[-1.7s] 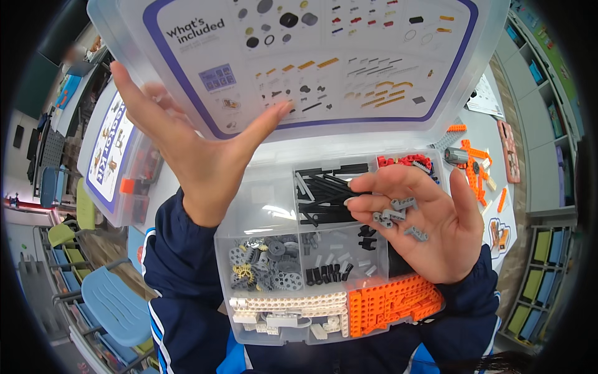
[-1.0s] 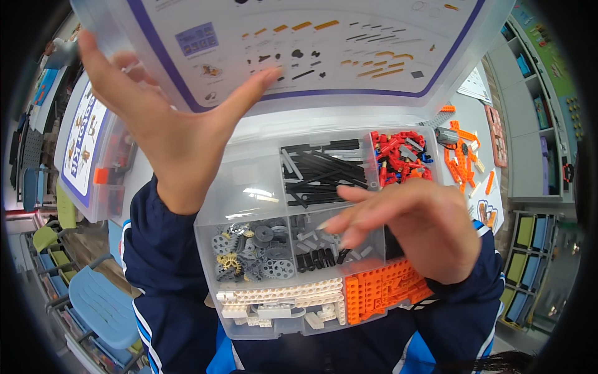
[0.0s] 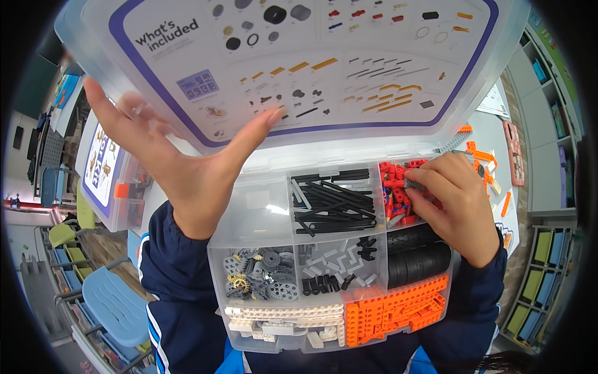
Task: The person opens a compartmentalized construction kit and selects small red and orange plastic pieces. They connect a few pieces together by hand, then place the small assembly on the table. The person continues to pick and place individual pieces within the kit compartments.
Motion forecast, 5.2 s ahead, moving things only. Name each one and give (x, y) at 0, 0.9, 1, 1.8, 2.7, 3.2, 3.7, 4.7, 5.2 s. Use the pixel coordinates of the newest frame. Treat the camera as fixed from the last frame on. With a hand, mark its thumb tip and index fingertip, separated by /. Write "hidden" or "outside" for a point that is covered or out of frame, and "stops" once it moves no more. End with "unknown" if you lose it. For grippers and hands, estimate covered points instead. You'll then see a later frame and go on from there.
clear kit box lid with parts chart: (299, 58) (302, 60) (302, 55) (301, 55) (307, 52) (307, 56) (309, 60) (311, 71) (310, 79)
pair of short gray gear racks: (411, 183) (405, 191) (404, 190) (415, 174) hidden hidden (468, 169) (408, 251) (352, 266)
left hand: (265, 120)/(102, 80) (263, 120)/(105, 78) (261, 120)/(106, 79) (243, 111)/(108, 79) (249, 116)/(111, 74) (266, 116)/(113, 74) (221, 94)/(115, 75) (215, 88)/(124, 67) (217, 89)/(122, 69)
right hand: (414, 191)/(415, 176) (455, 160)/(392, 157) (454, 159)/(392, 156) (421, 182)/(428, 167) (402, 220)/(401, 208) (409, 218)/(396, 211) (471, 148)/(458, 162) (470, 206)/(372, 209) (534, 256)/(399, 215)

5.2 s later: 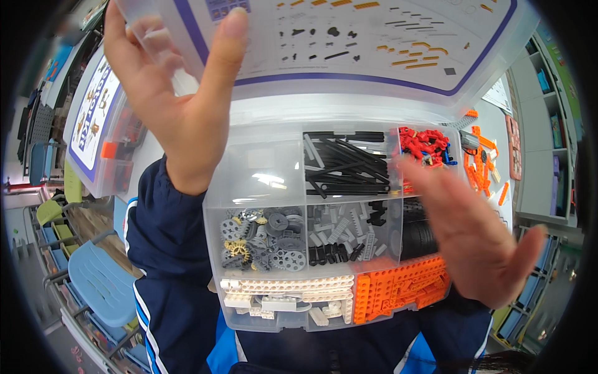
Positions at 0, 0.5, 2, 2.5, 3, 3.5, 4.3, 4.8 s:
clear kit box lid with parts chart: (341, 26) (336, 20) (340, 26) (340, 9) (340, 13) (344, 32) (340, 12) (345, 9)
left hand: (239, 21)/(130, 1) (211, 16)/outside (277, 53)/outside (280, 59)/outside (286, 66)/outside (282, 64)/outside (288, 61)/outside (299, 62)/outside

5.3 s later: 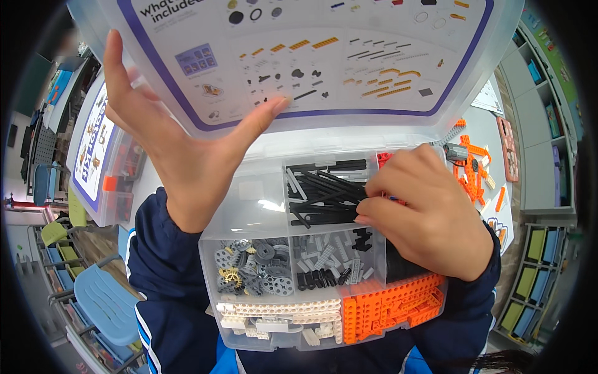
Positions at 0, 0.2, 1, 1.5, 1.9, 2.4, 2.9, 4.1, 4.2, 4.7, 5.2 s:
clear kit box lid with parts chart: (310, 39) (309, 42) (305, 50) (306, 50) (308, 47) (304, 34) (309, 32) (311, 27) (312, 24) (311, 23) (319, 25)
long black gear rack: (335, 194) (330, 192) (338, 206) (326, 247) (332, 242) stops
left hand: (273, 104)/(125, 31) (269, 104)/(126, 32) (269, 104)/(133, 34) (264, 102)/(133, 36) (269, 101)/(133, 32) (272, 103)/(130, 35) (269, 96)/(120, 34) (277, 112)/(317, 86) (274, 112)/(311, 85) (271, 120)/(301, 111) (258, 118)/(292, 104)
right hand: (381, 231)/(381, 218) (366, 219)/(368, 212) (387, 217)/(397, 207) (372, 262)/(361, 236) (375, 289)/(379, 254) unknown

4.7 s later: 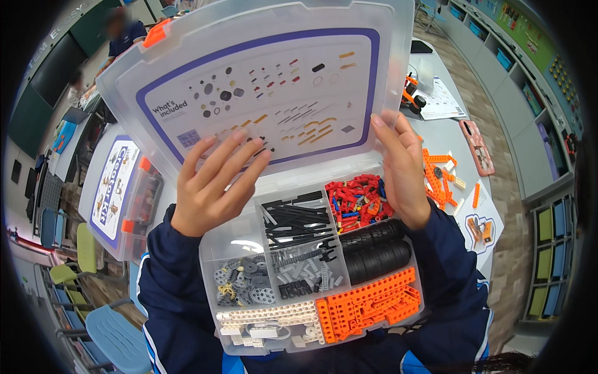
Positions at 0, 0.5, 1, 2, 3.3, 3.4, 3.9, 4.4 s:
clear kit box lid with parts chart: (262, 98) (265, 99) (265, 102) (265, 100) (267, 98) (266, 98) (272, 102) (276, 101)
left hand: (246, 171)/(263, 162) (237, 171)/(257, 159) (237, 173)/(258, 159) (236, 172)/(263, 155) (248, 171)/(262, 156) (246, 171)/(262, 155) (235, 171)/(258, 143) (238, 167)/(257, 139)

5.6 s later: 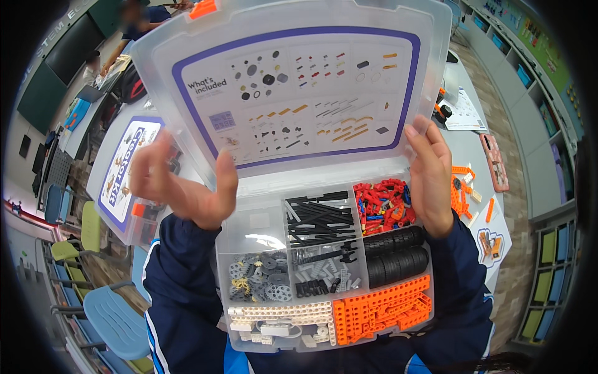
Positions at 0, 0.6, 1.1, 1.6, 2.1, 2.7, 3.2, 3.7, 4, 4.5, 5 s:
left hand: (218, 146)/(176, 121) (205, 111)/(181, 91) (203, 116)/(172, 93) (204, 116)/(174, 91) (203, 115)/(177, 90) (204, 114)/(176, 91) (204, 117)/(174, 91) (200, 120)/(169, 95) (196, 121)/(168, 95) stops
right hand: (412, 130)/(406, 116) (300, 168)/(291, 155) (312, 159)/(295, 146) (359, 144)/(345, 128) (394, 141)/(382, 126) (326, 104)/(311, 89) (317, 73)/(304, 53) (344, 109)/(332, 77) (348, 112)/(334, 74) (353, 113)/(335, 78) (362, 112)/(342, 83)

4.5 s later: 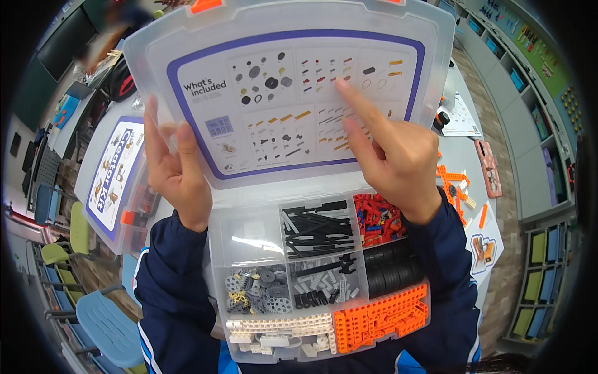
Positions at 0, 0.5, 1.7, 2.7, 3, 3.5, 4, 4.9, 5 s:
clear kit box lid with parts chart: (295, 99) (295, 99) (295, 99) (296, 101) (289, 102) (291, 100) (295, 102) (294, 115) (309, 118)
small orange bent beam: hidden hidden hidden hidden hidden hidden (415, 162) (409, 214) (403, 223)
left hand: (183, 127)/(152, 99) (185, 128)/(155, 99) (184, 126)/(154, 98) (176, 129)/(151, 102) (172, 130)/(150, 104) (170, 130)/(149, 104) (182, 126)/(158, 99) (213, 120)/(199, 100) (230, 125)/(198, 80)
right hand: (357, 122)/(341, 85) (365, 121)/(348, 91) (412, 188)/(436, 89) (463, 105)/(451, 91) (439, 203)/(434, 193) (403, 222)/(400, 218) (416, 146)/(414, 151) (416, 214)/(414, 231) (404, 232)/(407, 240)

